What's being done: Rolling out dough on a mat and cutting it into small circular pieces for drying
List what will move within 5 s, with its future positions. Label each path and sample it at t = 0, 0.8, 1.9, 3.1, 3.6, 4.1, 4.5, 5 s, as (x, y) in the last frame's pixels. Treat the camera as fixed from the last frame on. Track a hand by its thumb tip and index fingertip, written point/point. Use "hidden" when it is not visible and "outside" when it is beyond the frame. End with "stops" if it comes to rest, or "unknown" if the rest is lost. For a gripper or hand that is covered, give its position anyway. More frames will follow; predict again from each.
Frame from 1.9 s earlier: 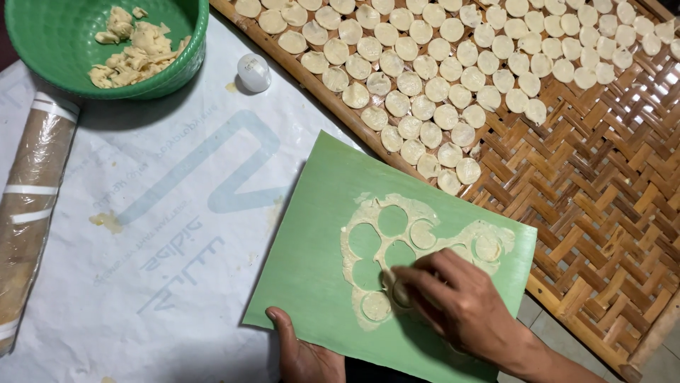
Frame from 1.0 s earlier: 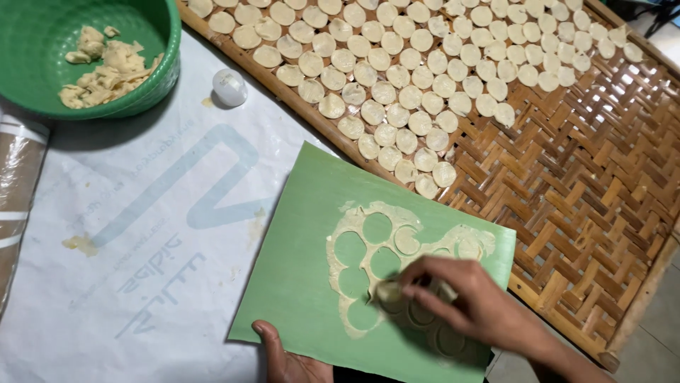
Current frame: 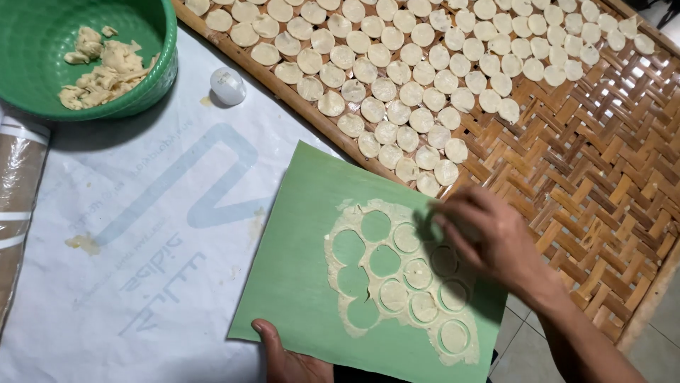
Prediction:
round dough disc: (394, 295) (392, 296) (464, 128) (471, 133) stops
round dough disc: (418, 273) (418, 273) (418, 273) (415, 263) (418, 263) (418, 265) (454, 213) (480, 120)
left hand: (256, 327)/(280, 287) (257, 328)/(277, 291) (260, 316)/(279, 282) stops
right hand: (443, 223)/(434, 204) (397, 304)/(395, 284) (472, 124)/(474, 119) (427, 267)/(423, 254) (422, 272)/(427, 256) (419, 273)/(425, 265) (463, 212)/(457, 202) (479, 115)/(481, 108)

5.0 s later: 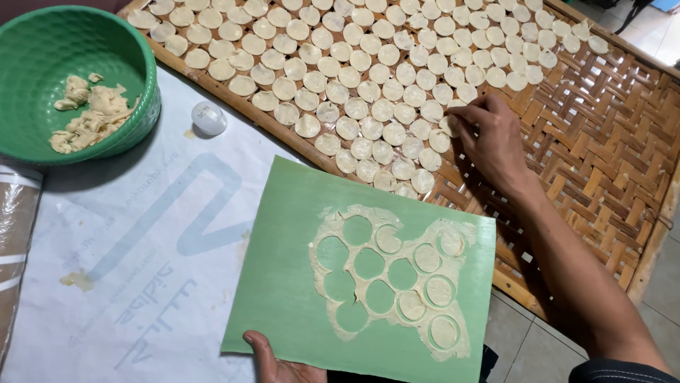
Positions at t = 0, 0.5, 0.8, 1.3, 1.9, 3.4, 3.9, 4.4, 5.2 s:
green plastic mat with rolled dough: (359, 273) (359, 272) (356, 272) (355, 273) (356, 274) hidden hidden (340, 281) (350, 274)
round dough disc: (427, 257) (427, 257) (427, 257) (427, 256) (428, 256) (434, 207) (430, 207) (426, 197) (426, 197)
right hand: (449, 120)/(451, 114) (462, 135)/(462, 123) (452, 252)/(435, 239) (439, 259)/(434, 251) (435, 264)/(432, 252) (440, 212)/(436, 204) (430, 205)/(429, 198) (438, 220)/(435, 208) (395, 245)/(382, 224)

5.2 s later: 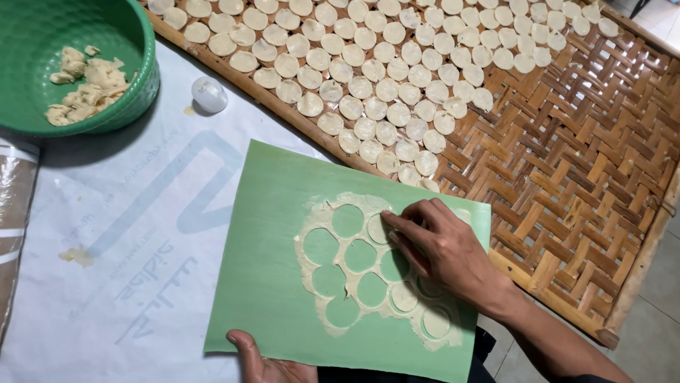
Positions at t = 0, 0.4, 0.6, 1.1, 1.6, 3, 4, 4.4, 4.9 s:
round dough disc: (379, 228) (377, 230) (378, 227) (375, 228) (377, 228) (374, 230) (405, 233) (442, 183) (438, 183)
right hand: (395, 236)/(383, 215) (383, 235)/(386, 226) (385, 238)/(388, 225) (383, 235)/(374, 207) (375, 232)/(372, 216) (382, 238)/(370, 225) (414, 232)/(409, 224) (454, 180)/(455, 177) (444, 226)/(442, 206)

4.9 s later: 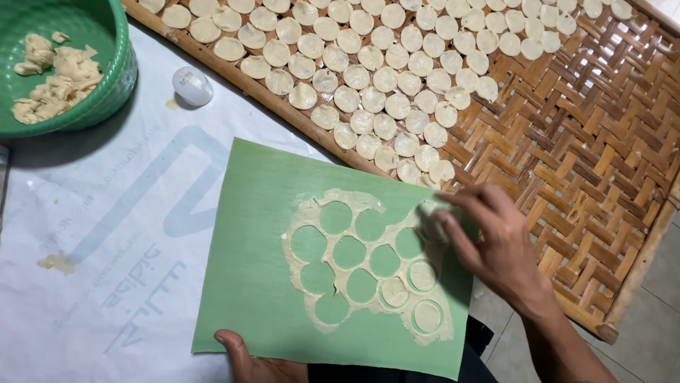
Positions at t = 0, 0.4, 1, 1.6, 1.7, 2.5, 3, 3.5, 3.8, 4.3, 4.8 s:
round dough disc: (422, 274) (422, 274) (421, 277) (435, 178) (440, 172) (440, 159) stops
round dough disc: (394, 292) (394, 292) (394, 292) (394, 292) (394, 292) (394, 292) (394, 292) (394, 292) (394, 292) (385, 293) (388, 308)
left hand: (221, 340)/(243, 295) (209, 340)/(229, 295) (218, 335)/(236, 293) (226, 334)/(243, 293) (228, 336)/(244, 295) (221, 328)/(242, 287) (217, 332)/(240, 290) stops
right hand: (439, 219)/(438, 199) (444, 277)/(424, 255) (427, 285)/(430, 273) (447, 185)/(441, 177) (446, 171)/(442, 162) (413, 285)/(396, 267) (442, 271)/(425, 260) (455, 264)/(444, 248) (472, 255)/(467, 245) (399, 300)/(396, 283) (406, 317)/(401, 308)

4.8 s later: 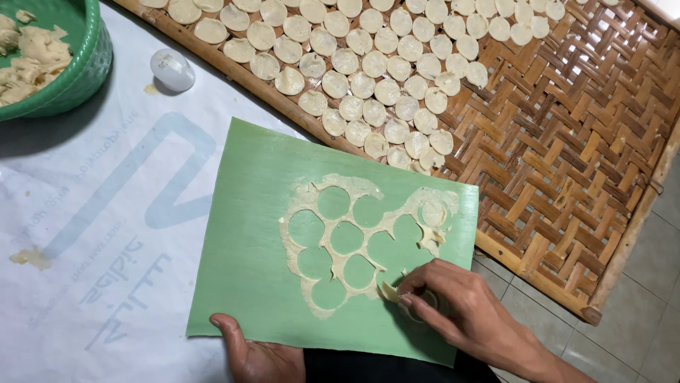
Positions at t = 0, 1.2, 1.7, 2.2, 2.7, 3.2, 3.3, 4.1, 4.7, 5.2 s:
green plastic mat with rolled dough: (336, 246) (339, 248) (334, 244) (319, 241) (323, 240) (329, 243) (328, 243) (333, 244) (339, 244) (331, 239)
round dough disc: (393, 293) (453, 112) (471, 132) stops
round dough disc: (428, 304) (428, 304) (428, 304) (428, 304) (422, 295) (430, 300) (431, 298) (465, 141) (474, 112) (474, 112)
left hand: (218, 321)/(236, 279) (222, 313)/(241, 274) (213, 317)/(242, 275) (195, 326)/(213, 282) (203, 326)/(219, 284) (206, 323)/(221, 282) (206, 322)/(222, 281) (214, 317)/(234, 278) stops
right hand: (408, 302)/(403, 293) (460, 114)/(459, 109) (464, 207)/(460, 191) (431, 301)/(419, 276) (428, 296)/(429, 286) (441, 302)/(435, 295) (440, 296)/(435, 286) (470, 145)/(470, 120) (471, 119)/(480, 99) (451, 210)/(461, 203)

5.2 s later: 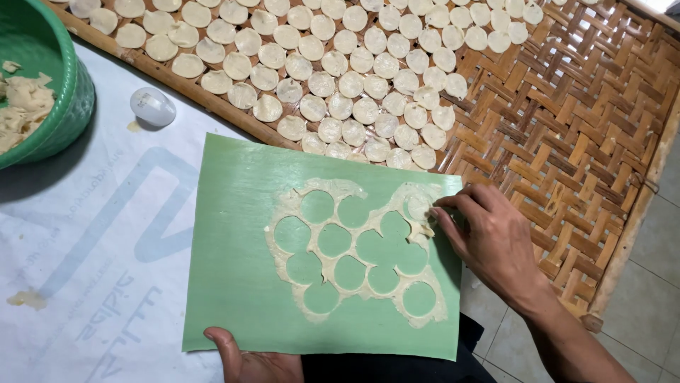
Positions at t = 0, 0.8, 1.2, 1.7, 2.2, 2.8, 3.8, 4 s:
dough disc with ragged edges: (421, 206) (422, 210) (418, 211) (428, 184) (449, 182) (450, 191) (432, 195) (419, 209)
right hand: (436, 214)/(445, 207) (431, 206)/(428, 195) (426, 222)/(417, 210) (439, 189)/(435, 177) (461, 186)/(459, 171) (470, 192)/(464, 178) (454, 199)/(449, 184) (449, 210)/(441, 196)

